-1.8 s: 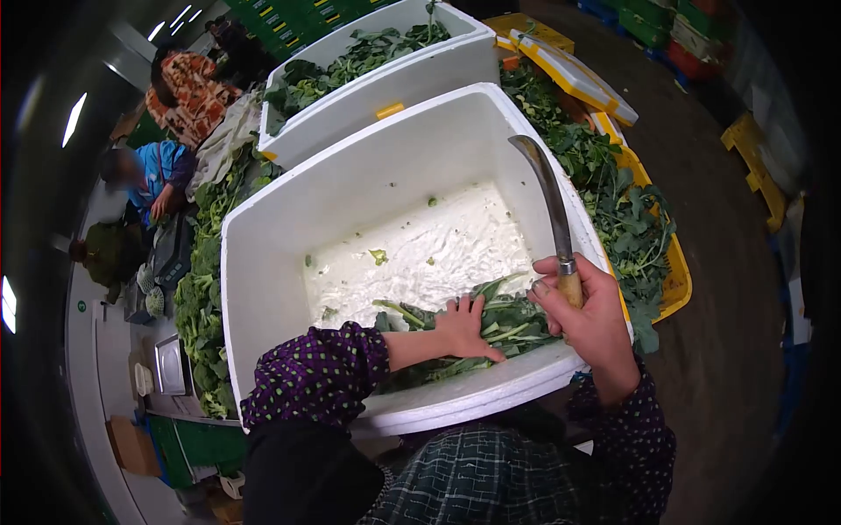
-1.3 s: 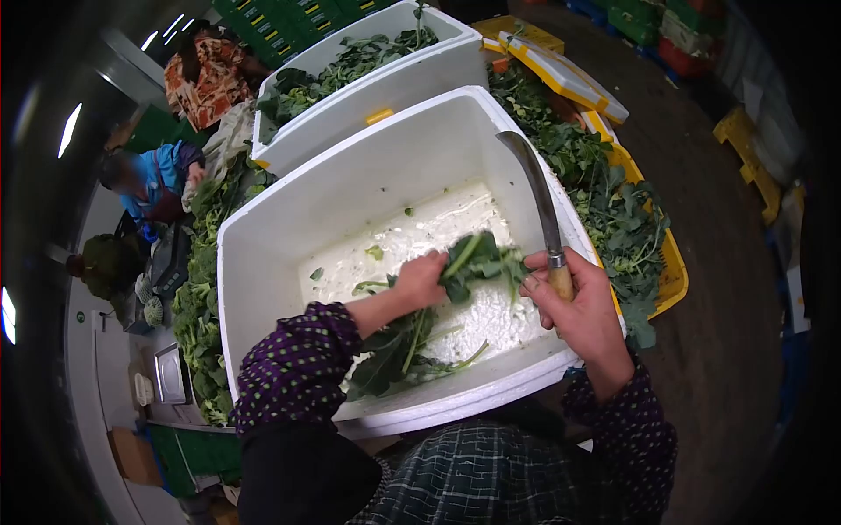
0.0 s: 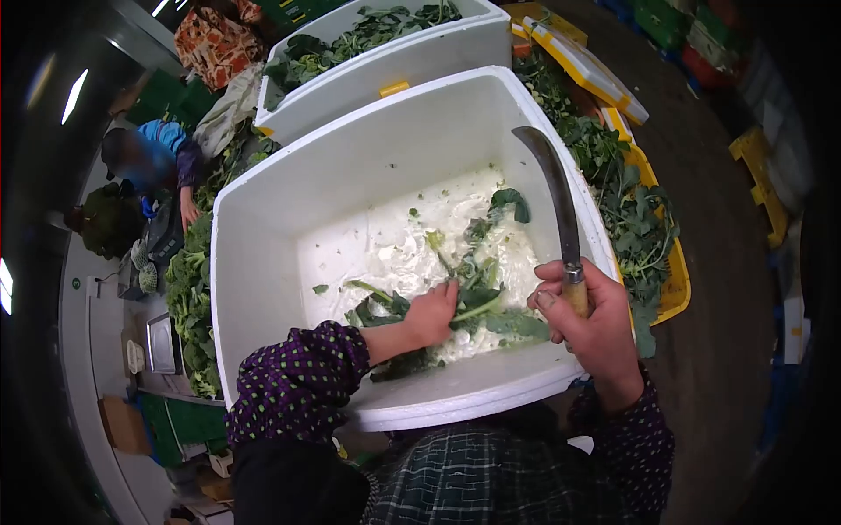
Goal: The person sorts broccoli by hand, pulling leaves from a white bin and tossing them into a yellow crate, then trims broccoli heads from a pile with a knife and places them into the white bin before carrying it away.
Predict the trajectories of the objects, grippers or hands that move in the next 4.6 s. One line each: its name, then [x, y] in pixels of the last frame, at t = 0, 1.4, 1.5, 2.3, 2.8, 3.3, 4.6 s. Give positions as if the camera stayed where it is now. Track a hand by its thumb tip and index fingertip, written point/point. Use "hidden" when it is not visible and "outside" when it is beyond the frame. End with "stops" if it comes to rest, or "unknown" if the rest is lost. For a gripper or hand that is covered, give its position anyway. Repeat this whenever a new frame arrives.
curved knife with wooden handle: [566, 223] [562, 227] [571, 224] [572, 220] [576, 223] [584, 225] [672, 431]
bunch of broccoli leaves: [444, 308] [384, 223] [356, 207] [367, 312] [325, 228] [333, 226] outside
left hand: [447, 330]/[452, 282] [404, 214]/[394, 198] [373, 213]/[365, 198] [367, 332]/[349, 305] [335, 225]/[317, 194] [337, 237]/[333, 213] outside
right hand: [540, 299]/[542, 279] [540, 299]/[542, 279] [541, 301]/[539, 279] [539, 297]/[540, 275] [543, 295]/[542, 272] [551, 289]/[551, 272] [648, 444]/[650, 437]

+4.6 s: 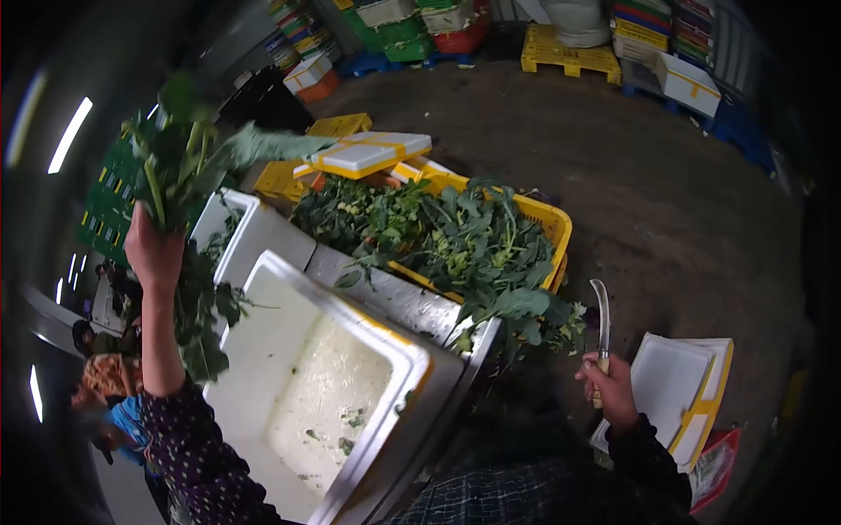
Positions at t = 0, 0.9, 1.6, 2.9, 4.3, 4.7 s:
curved knife with wooden handle: [603, 335] [633, 294] [641, 311] [313, 277] hidden [623, 139]
white foam box with wet bottom: [322, 394] [322, 394] [322, 394] [312, 424] hidden [491, 217]
loose leafy broccoli sprig: [361, 269] [361, 269] [387, 257] hidden hidden hidden
left hand: [173, 214]/[157, 210] [465, 338]/[454, 323] [427, 246]/[416, 257] [246, 495]/[236, 505] unknown
right hand: [589, 367]/[587, 361] [630, 323]/[627, 324] [635, 340]/[635, 346] [340, 309]/[339, 285] unknown

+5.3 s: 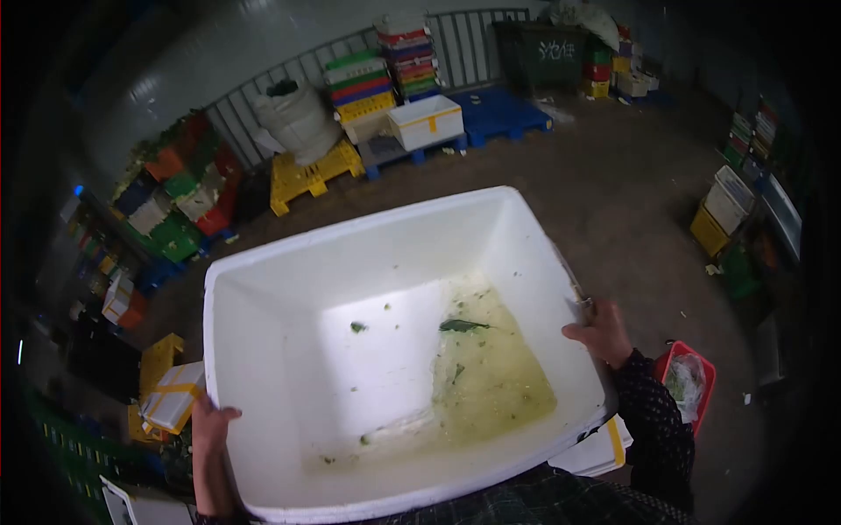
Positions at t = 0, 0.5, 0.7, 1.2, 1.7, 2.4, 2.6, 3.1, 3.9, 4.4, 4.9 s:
curved knife with wooden handle: [573, 282] [551, 186] [533, 154] [488, 100] [478, 78] [495, 65] [501, 61] hidden hidden hidden [411, 86]
white foam box with wet bottom: [407, 354] [416, 207] [419, 176] [416, 128] [419, 100] [453, 85] [461, 83] [467, 74] [449, 82] [447, 99] [432, 98]
left hand: [235, 412]/[232, 391] [309, 194]/[306, 194] [323, 168]/[320, 169] [344, 142]/[340, 143] [364, 108]/[360, 111] [407, 93]/[401, 95] [418, 97]/[412, 98] [447, 77]/[442, 80] [448, 84]/[443, 89] [472, 100]/[471, 105] [440, 94]/[440, 99]
right hand: [570, 330]/[581, 316] [541, 212]/[549, 212] [525, 175]/[533, 175] [485, 107]/[493, 107] [473, 84]/[480, 84] [492, 67]/[497, 68] [498, 63]/[502, 63] [506, 59]/[507, 59] [464, 65]/[460, 63] [439, 81]/[431, 82] [420, 83]/[418, 84]

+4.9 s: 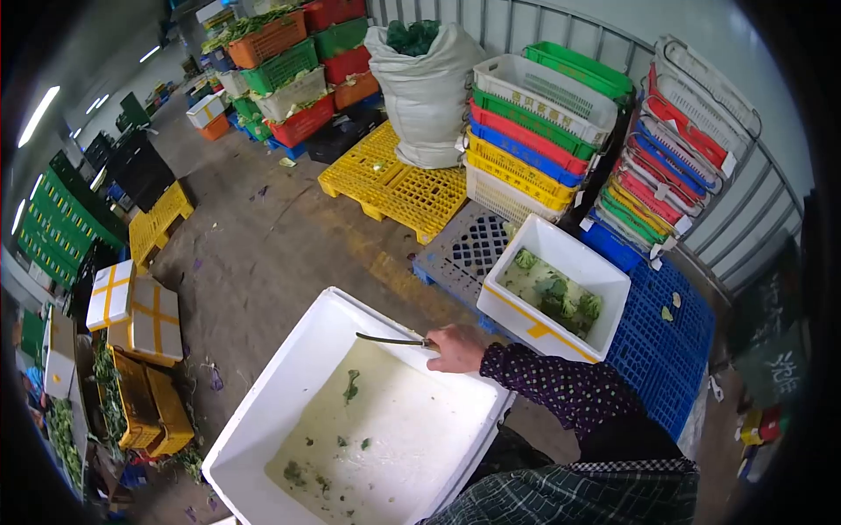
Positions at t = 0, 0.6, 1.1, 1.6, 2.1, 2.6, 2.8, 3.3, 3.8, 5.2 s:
curved knife with wooden handle: [401, 341] [373, 252] [402, 189] [461, 187] [496, 192] [488, 252] [462, 287] [272, 301] [230, 409] [132, 455]
white foam box with wet bottom: [361, 427] [363, 337] [368, 255] [426, 234] [453, 230] [440, 235] [440, 235] hidden hidden hidden
left hand: [267, 478]/[263, 474] [284, 381]/[276, 377] [297, 348]/[289, 346] [384, 304]/[379, 303] [419, 275]/[413, 275] [433, 303]/[423, 307] [417, 312]/[416, 321] [326, 414]/[329, 416] [279, 478]/[285, 478] [140, 507]/[145, 510]
right hand: [431, 360]/[439, 347] [407, 265]/[411, 257] [421, 199]/[424, 193] [470, 196]/[471, 188] [503, 201]/[507, 193] [497, 259]/[500, 257] [479, 296]/[478, 294] [290, 323]/[286, 319] [247, 410]/[250, 407] [138, 461]/[141, 458]

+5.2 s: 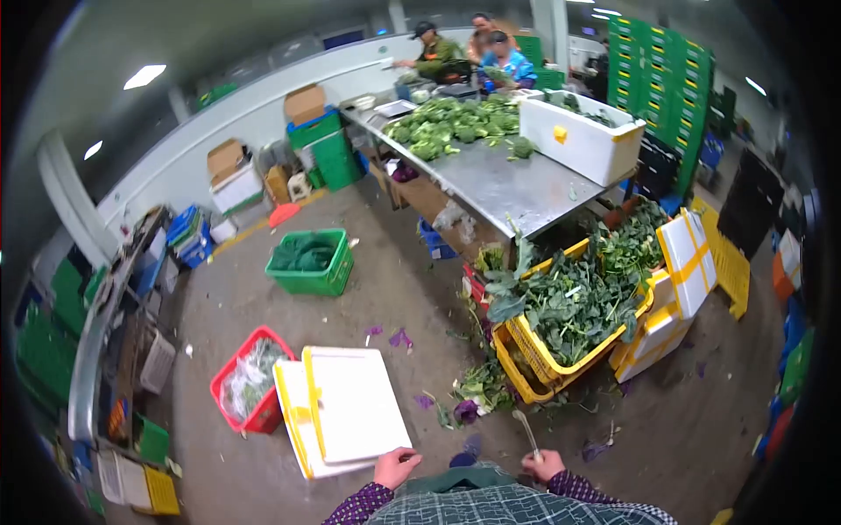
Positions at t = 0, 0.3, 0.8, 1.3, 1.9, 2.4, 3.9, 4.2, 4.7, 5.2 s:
curved knife with wooden handle: [528, 433] [572, 383] [590, 374] [501, 266] [451, 186] [457, 156] [507, 189] [497, 156] [508, 162] [535, 181]
broccoli head: [522, 147] [522, 147] [522, 147] [522, 147] [522, 147] [522, 147] [518, 146] [477, 110] [459, 125] [459, 125]
small broccoli floret: hidden hidden hidden [494, 142] [494, 142] [494, 142] [494, 142] [494, 142] [498, 142] [520, 158]
tiny broccoli bud with thin stem: hidden hidden hidden [512, 159] [512, 159] [512, 159] [512, 159] [512, 159] [512, 159] [545, 175]
left hand: [420, 458]/[414, 454] [448, 403]/[441, 401] [491, 369]/[487, 365] [436, 298]/[431, 300] [410, 217]/[407, 220] [420, 159]/[419, 163] [515, 143]/[517, 132] [477, 109]/[476, 96] [495, 146]/[499, 141] [519, 160]/[520, 156]
right hand: [522, 462]/[526, 463] [555, 406]/[557, 408] [564, 395]/[568, 394] [492, 288]/[494, 286] [441, 197]/[445, 200] [447, 166]/[449, 167] [491, 186]/[495, 193] [488, 159]/[497, 161] [500, 165]/[507, 166] [524, 182]/[530, 184]

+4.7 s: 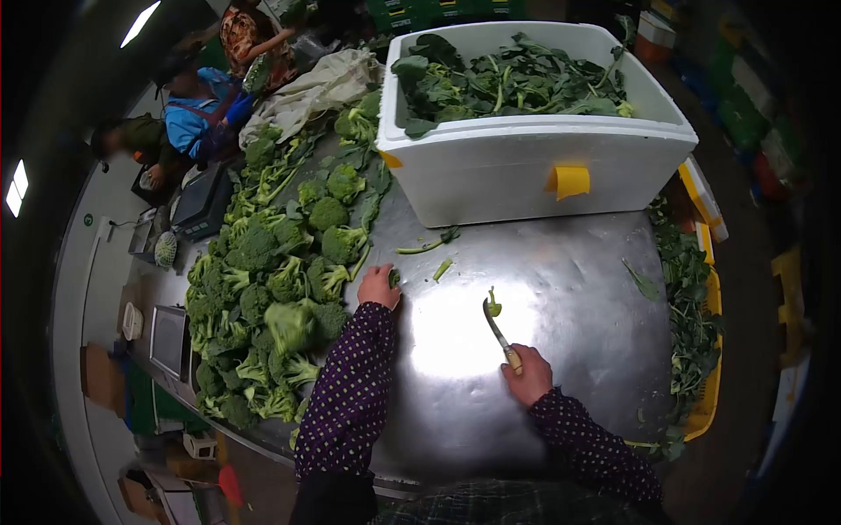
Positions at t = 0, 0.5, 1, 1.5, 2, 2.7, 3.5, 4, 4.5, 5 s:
curved knife with wooden handle: [501, 336] [590, 331] [591, 344] [562, 430] [582, 518] [650, 500] [681, 461] [694, 467] [707, 473] [720, 479]
white foam box full of leafy broccoli: [532, 125] [532, 125] [532, 125] [532, 125] [532, 125] [532, 125] [532, 125] [542, 134] [553, 145] [597, 254]
broccoli head: [292, 324] [292, 324] [292, 324] [420, 396] hidden hidden hidden hidden hidden hidden
small broccoli floret: [393, 277] [477, 275] [557, 374] [534, 459] [555, 522] [616, 515] [666, 462] [681, 466] [696, 469] [712, 472]
tiny broccoli bud with thin stem: [493, 306] [575, 288] [602, 282] [602, 282] [602, 282] [602, 282] [602, 282] [602, 282] [602, 282] hidden
left hand: [394, 288]/[388, 267] [475, 279]/[468, 268] [558, 374]/[554, 365] [430, 427]/[414, 383] [459, 436]/[457, 401] [605, 505]/[616, 494] [647, 404]/[650, 393] unknown
right hand: [506, 367]/[514, 349] [584, 361]/[593, 351] [564, 384]/[577, 374] [546, 457]/[547, 453] [563, 520]/[563, 522] [617, 523]/[620, 519] [662, 470]/[669, 464] unknown

